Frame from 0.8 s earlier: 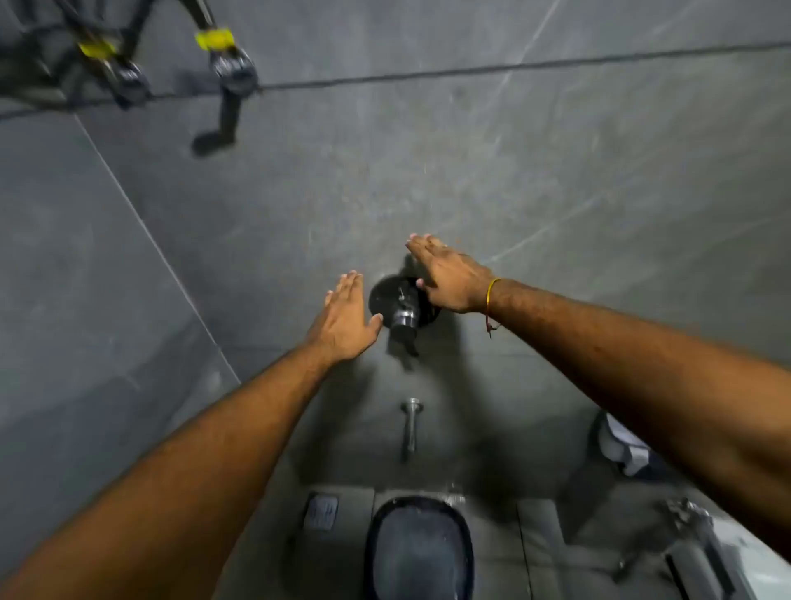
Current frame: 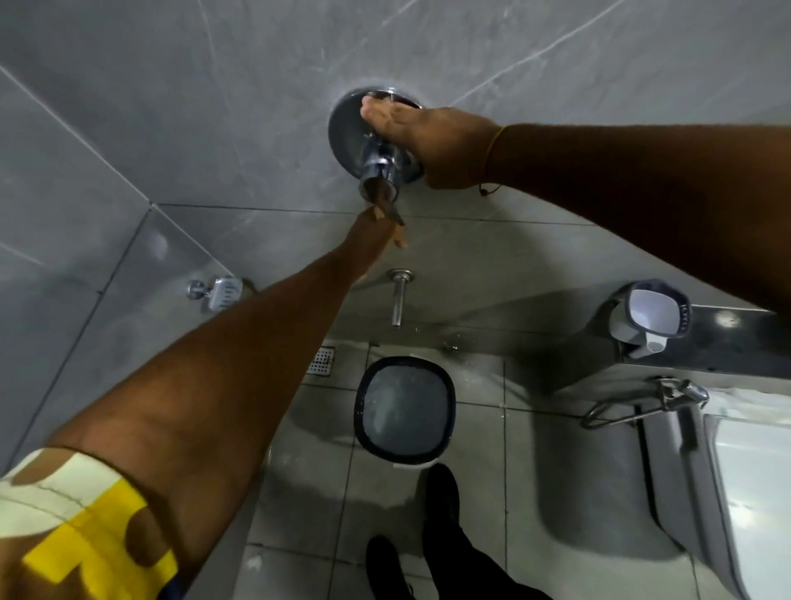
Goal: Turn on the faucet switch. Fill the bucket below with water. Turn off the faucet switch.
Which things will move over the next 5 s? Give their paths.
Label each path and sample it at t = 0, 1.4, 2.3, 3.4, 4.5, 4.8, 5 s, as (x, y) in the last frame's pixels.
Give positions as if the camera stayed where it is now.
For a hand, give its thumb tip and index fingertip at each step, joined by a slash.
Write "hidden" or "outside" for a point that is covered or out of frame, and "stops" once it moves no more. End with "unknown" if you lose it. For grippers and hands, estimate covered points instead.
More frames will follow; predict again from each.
left hand: (403, 236)/(404, 235) (401, 264)/(379, 214) (408, 260)/(379, 214) (408, 262)/(381, 211) (408, 264)/(379, 217) (404, 266)/(374, 212) (399, 272)/(373, 214)
right hand: (423, 172)/(373, 107) (420, 171)/(371, 107) (395, 188)/(377, 105) (377, 155)/(373, 115) (387, 133)/(383, 106) (388, 113)/(393, 114) (377, 121)/(388, 110)

